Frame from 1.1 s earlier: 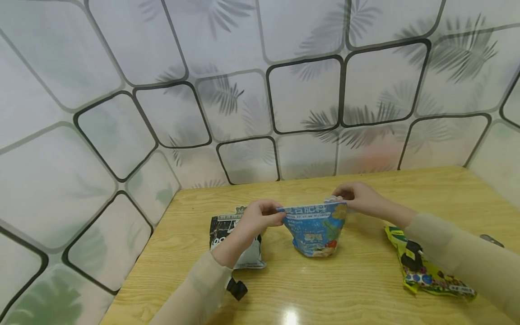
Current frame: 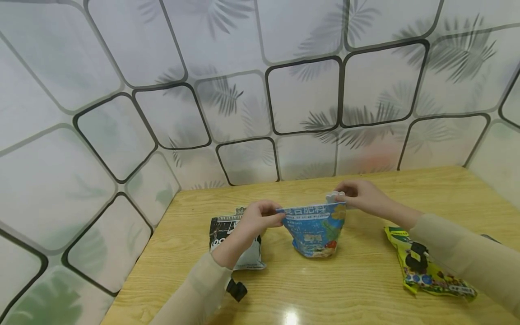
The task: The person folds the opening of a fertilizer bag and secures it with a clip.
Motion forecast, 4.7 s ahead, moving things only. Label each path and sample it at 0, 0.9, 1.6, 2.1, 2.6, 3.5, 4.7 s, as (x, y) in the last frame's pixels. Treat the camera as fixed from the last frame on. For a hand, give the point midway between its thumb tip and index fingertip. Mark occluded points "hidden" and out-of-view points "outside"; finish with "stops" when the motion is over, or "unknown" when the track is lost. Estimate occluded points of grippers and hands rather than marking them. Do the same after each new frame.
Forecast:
white bag clip: (338, 198) (335, 194) (332, 193) (329, 192) (325, 192) (319, 196) (313, 197)
right hand: (334, 196) (333, 188) (330, 188) (327, 187) (323, 188) (318, 190) (313, 193)

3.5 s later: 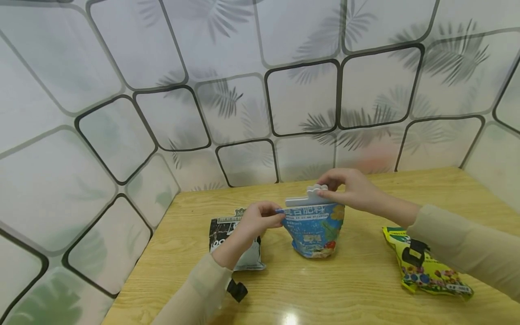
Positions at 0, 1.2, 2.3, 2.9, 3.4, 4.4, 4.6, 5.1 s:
white bag clip: (318, 196) (312, 198) (311, 200) (310, 202) (309, 204) stops
right hand: (317, 191) (312, 193) (312, 196) (311, 198) (310, 201) stops

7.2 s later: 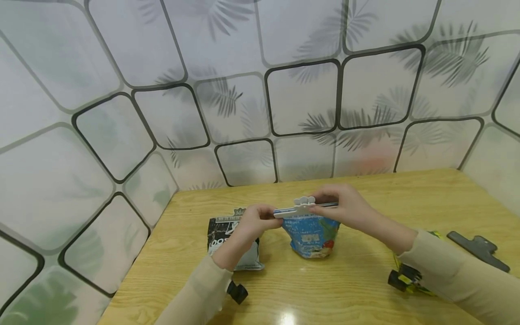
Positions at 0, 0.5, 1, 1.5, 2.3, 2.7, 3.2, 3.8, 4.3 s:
right hand: (308, 207) (315, 209) (322, 210) (328, 212) (331, 216) (332, 217) (333, 217) (339, 217) (330, 215)

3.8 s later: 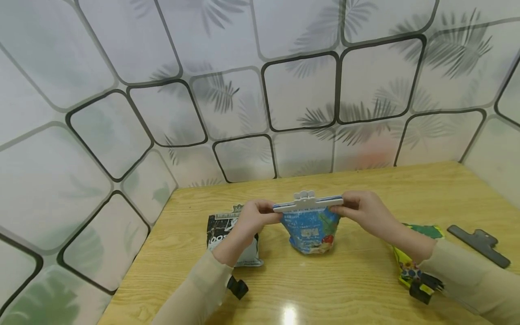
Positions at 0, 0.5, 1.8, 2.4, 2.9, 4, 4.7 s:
right hand: (338, 213) (328, 212) (334, 212) (333, 217) (332, 220) (334, 224) (341, 226)

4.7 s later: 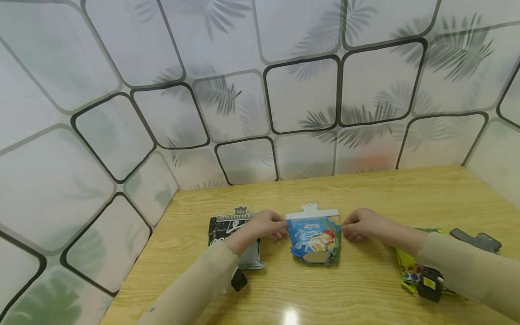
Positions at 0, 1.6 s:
left hand: (289, 226) (315, 220)
right hand: (343, 229) (376, 225)

